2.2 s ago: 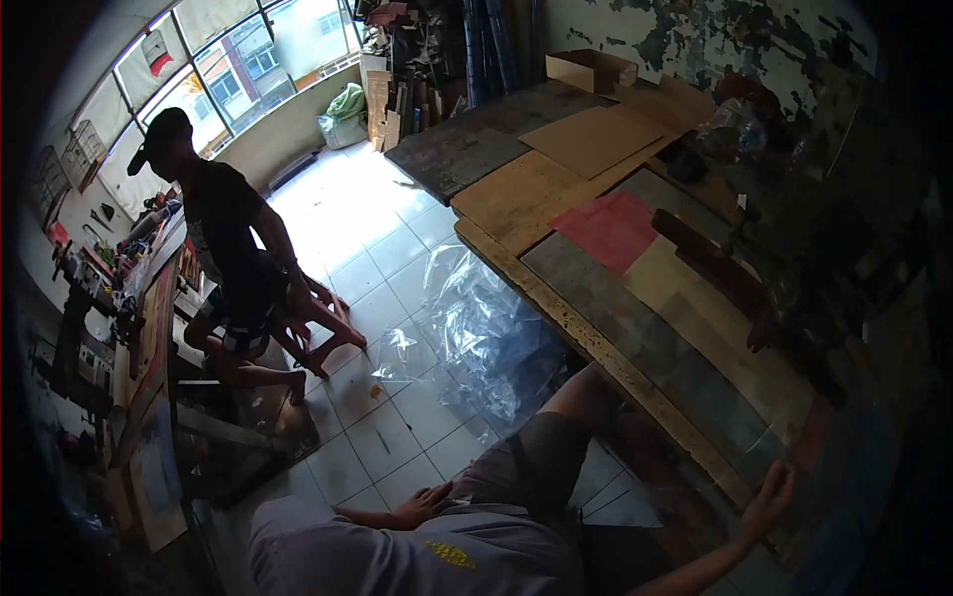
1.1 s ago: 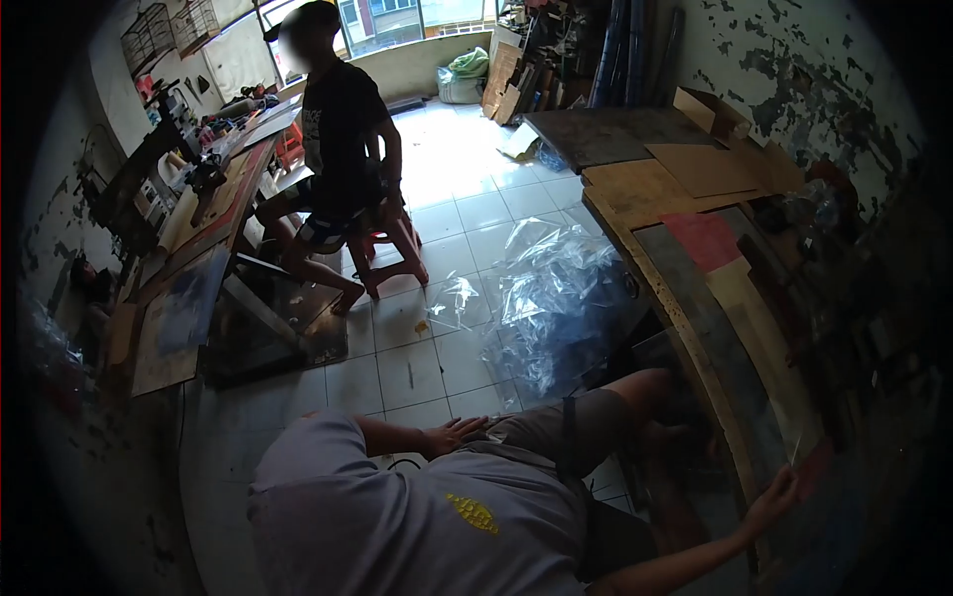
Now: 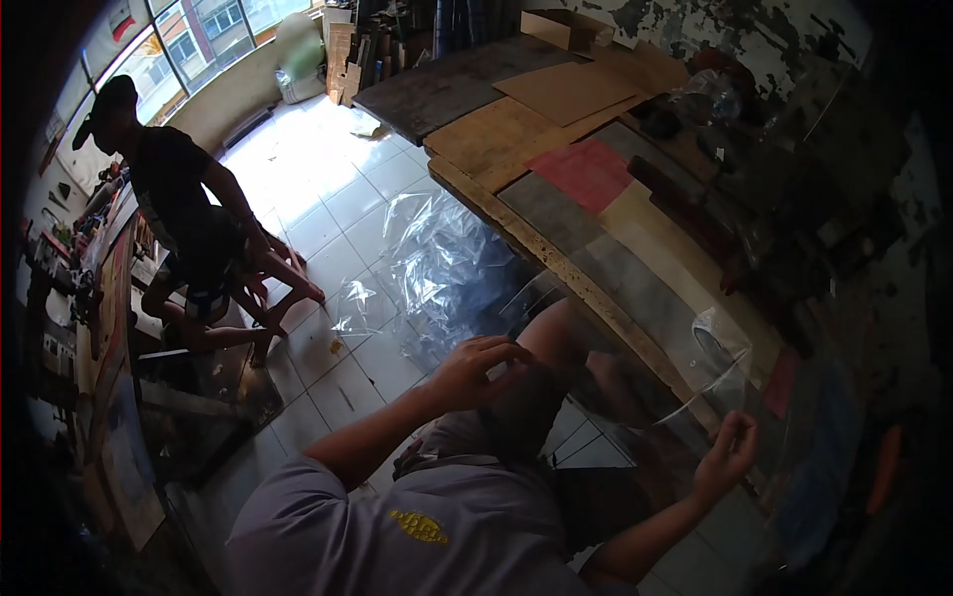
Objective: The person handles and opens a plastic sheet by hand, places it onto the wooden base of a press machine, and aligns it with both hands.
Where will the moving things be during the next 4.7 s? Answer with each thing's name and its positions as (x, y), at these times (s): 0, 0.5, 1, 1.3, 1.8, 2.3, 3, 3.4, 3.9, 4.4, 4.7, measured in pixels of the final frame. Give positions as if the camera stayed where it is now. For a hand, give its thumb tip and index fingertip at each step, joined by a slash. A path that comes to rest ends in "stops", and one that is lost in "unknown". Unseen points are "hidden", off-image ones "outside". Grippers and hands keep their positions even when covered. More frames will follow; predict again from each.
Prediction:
clear plastic sheet: (625, 343) (590, 315) (572, 339) (568, 338) (560, 344) (556, 344) (525, 321) (467, 321) stops
left hand: (521, 370)/(527, 361) (588, 436)/(609, 409) (584, 433)/(606, 400) (579, 431)/(598, 420) (580, 442)/(593, 431) (577, 438)/(581, 430) (491, 339)/(505, 339) (401, 264)/(421, 261) (363, 199)/(375, 198) (398, 225)/(400, 218) (443, 222)/(431, 208)
right hand: (734, 415)/(727, 421) (667, 435)/(669, 437) (634, 429)/(644, 432) (631, 426)/(641, 430) (627, 428)/(635, 423) (625, 433)/(629, 423) (557, 447)/(549, 406) (554, 449)/(558, 416) (640, 426)/(641, 422) (587, 448)/(589, 441) (573, 453)/(576, 442)

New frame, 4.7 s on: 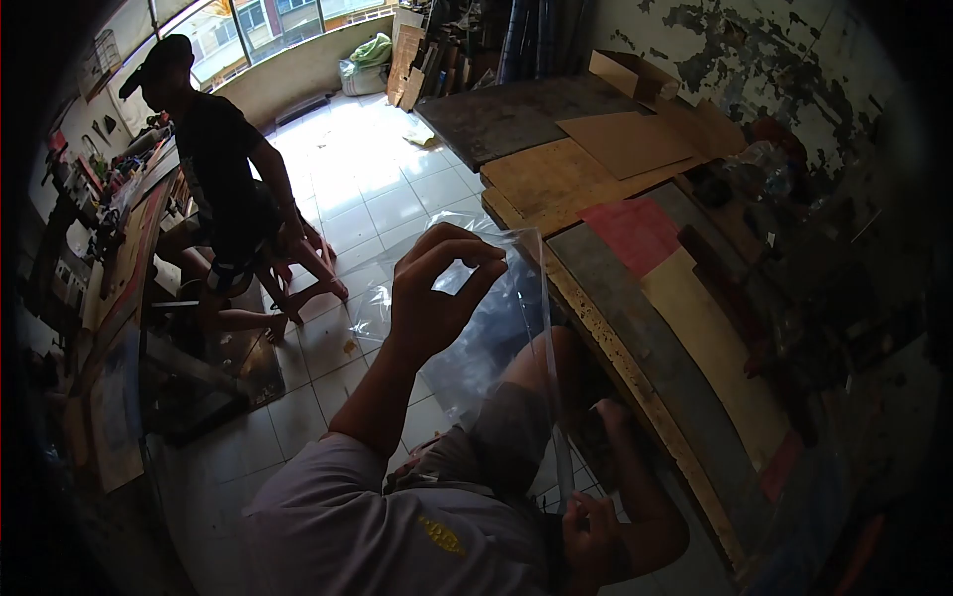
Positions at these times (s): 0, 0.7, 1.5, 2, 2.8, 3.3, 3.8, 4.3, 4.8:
clear plastic sheet: (499, 365) (541, 391) (592, 445) (584, 436) (566, 410) (568, 397) (571, 405) (600, 420) (599, 426)
left hand: (499, 270)/(490, 254) (583, 359)/(584, 342) (620, 422)/(637, 405) (629, 427)/(633, 411) (612, 443)/(619, 428) (592, 434)/(622, 430) (596, 444)/(626, 442) (610, 435)/(630, 392) (610, 434)/(631, 402)
right hand: (571, 508)/(577, 498) (616, 517)/(650, 470) (644, 431)/(666, 407) (625, 445)/(654, 411) (625, 442)/(637, 426) (631, 439)/(642, 425) (632, 446)/(644, 438) (667, 441)/(676, 436) (673, 454)/(680, 447)

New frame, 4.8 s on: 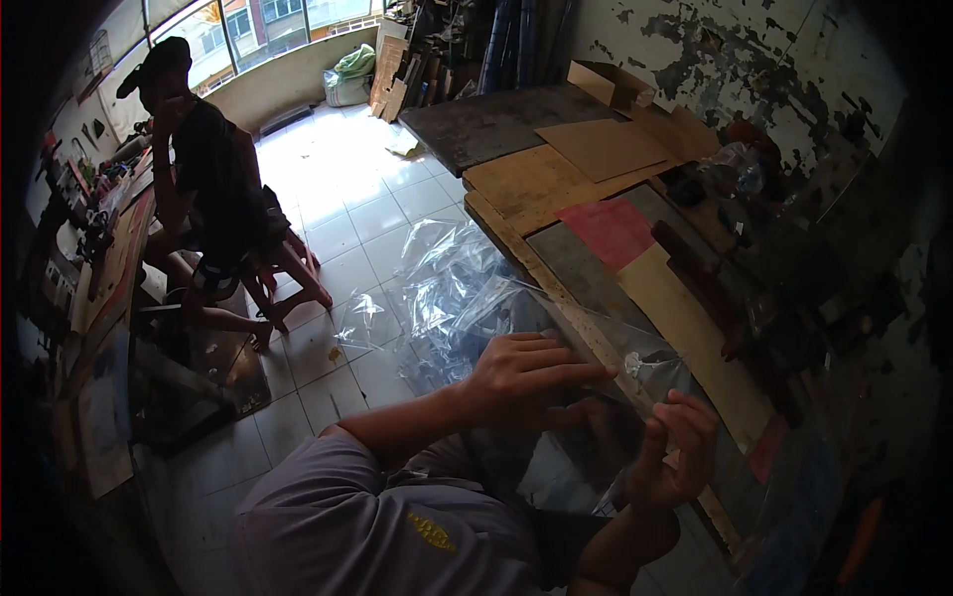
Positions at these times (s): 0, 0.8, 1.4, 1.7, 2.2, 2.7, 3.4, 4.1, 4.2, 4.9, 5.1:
clear plastic sheet: (581, 395) (610, 403) (615, 403) (621, 400) (625, 402) (618, 404) (617, 405) (608, 398) (606, 396) (578, 392) (578, 386)
left hand: (592, 405)/(609, 369) (556, 345)/(570, 315) (556, 326)/(569, 294) (572, 326)/(576, 303) (570, 301)/(587, 297) (558, 296)/(578, 285) (552, 292)/(578, 289) (540, 285)/(563, 288) (535, 281)/(558, 286) (491, 244)/(512, 241) (481, 239)/(501, 235)
right hand: (653, 418)/(659, 411) (719, 392)/(718, 387) (742, 403)/(736, 399) (745, 407)/(736, 404) (741, 408)/(736, 405) (735, 408)/(725, 407) (736, 407)/(729, 405) (726, 410)/(724, 407) (723, 411)/(721, 408) (705, 382)/(706, 378) (708, 370)/(706, 370)

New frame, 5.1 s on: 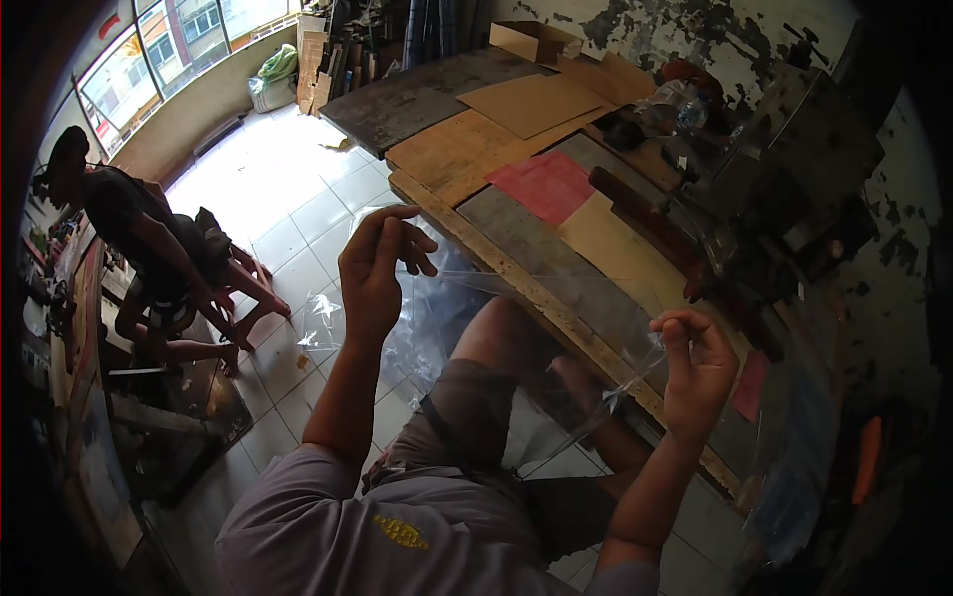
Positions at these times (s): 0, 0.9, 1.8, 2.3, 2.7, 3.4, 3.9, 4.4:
clear plastic sheet: (521, 358) (525, 367) (524, 366) (536, 374) (541, 374) (603, 376) (603, 365) (601, 363)
left hand: (391, 219)/(415, 210) (386, 223)/(410, 212) (386, 221)/(409, 211) (388, 229)/(412, 219) (397, 227)/(424, 218) (566, 245)/(576, 247) (570, 256)/(579, 258) (571, 254)/(578, 260)
right hand: (667, 319)/(665, 318) (676, 320)/(662, 332) (651, 335)/(650, 322) (671, 319)/(664, 318) (689, 320)/(678, 321) (724, 372)/(709, 374) (713, 369)/(699, 373) (712, 369)/(699, 372)

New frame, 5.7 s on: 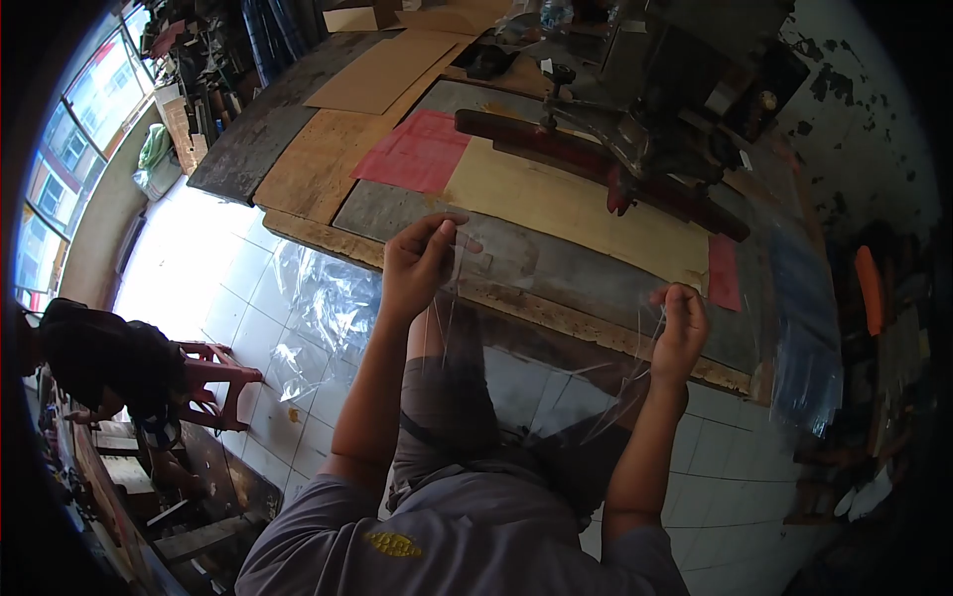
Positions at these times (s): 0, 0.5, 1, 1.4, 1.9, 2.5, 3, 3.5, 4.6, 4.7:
clear plastic sheet: (543, 331) (550, 335) (574, 359) (587, 348) (581, 346) (574, 356) (584, 389) (593, 383) (591, 364) (592, 365)
left hand: (449, 223)/(463, 220) (447, 227)/(460, 226) (473, 288)/(484, 283) (489, 280)/(497, 274) (475, 315)/(473, 299) (455, 290)/(461, 282) (441, 247)/(460, 243) (431, 252)/(451, 257) (458, 263)/(476, 257) (461, 262)/(481, 257)
right hand: (674, 289)/(662, 291) (681, 293)/(666, 291) (696, 368)/(687, 356) (678, 367)/(678, 357) (670, 364)/(667, 353) (680, 355)/(676, 348) (742, 341)/(722, 342) (750, 339)/(738, 334) (758, 323)/(740, 317) (757, 322)/(741, 314)

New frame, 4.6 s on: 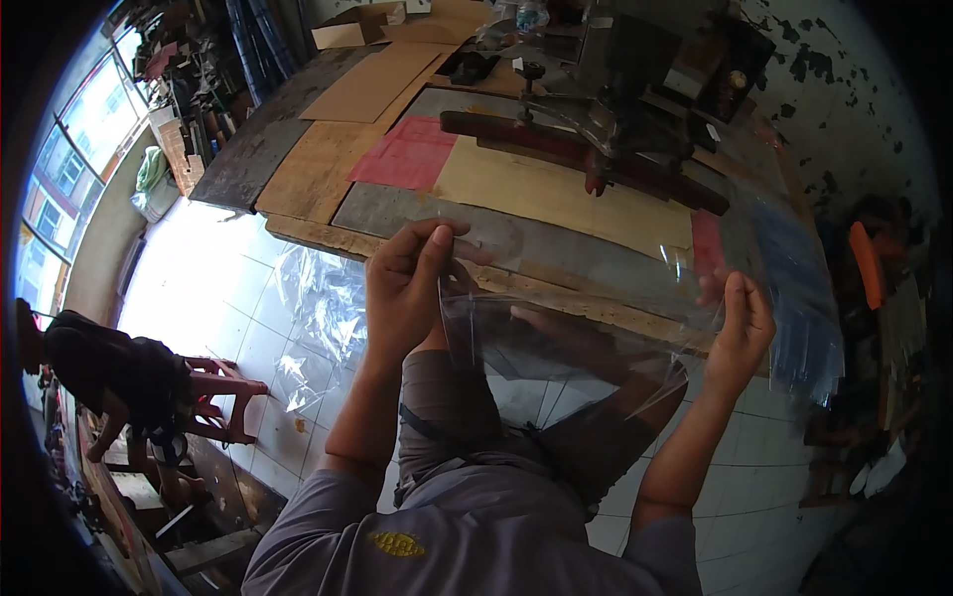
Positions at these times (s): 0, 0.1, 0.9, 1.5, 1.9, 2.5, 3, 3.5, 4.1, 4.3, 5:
clear plastic sheet: (573, 320) (574, 322) (575, 311) (547, 317) (544, 312) (555, 310) (566, 309) (561, 303) (566, 305) stops
left hand: (443, 232)/(460, 229) (446, 230)/(464, 228) (446, 219)/(463, 218) (404, 210)/(426, 207) (405, 215)/(425, 210) (402, 209)/(421, 209) (453, 227)/(465, 219) (450, 211)/(467, 214) (452, 209)/(469, 212) (452, 209)/(469, 212) (444, 199)/(460, 202)
right hand: (735, 275)/(718, 273) (735, 275)/(720, 271) (729, 275)/(717, 272) (688, 294)/(681, 268) (671, 307)/(677, 293) (695, 302)/(701, 306) (710, 289)/(712, 288) (698, 310)/(707, 307) (710, 304)/(708, 299) stops

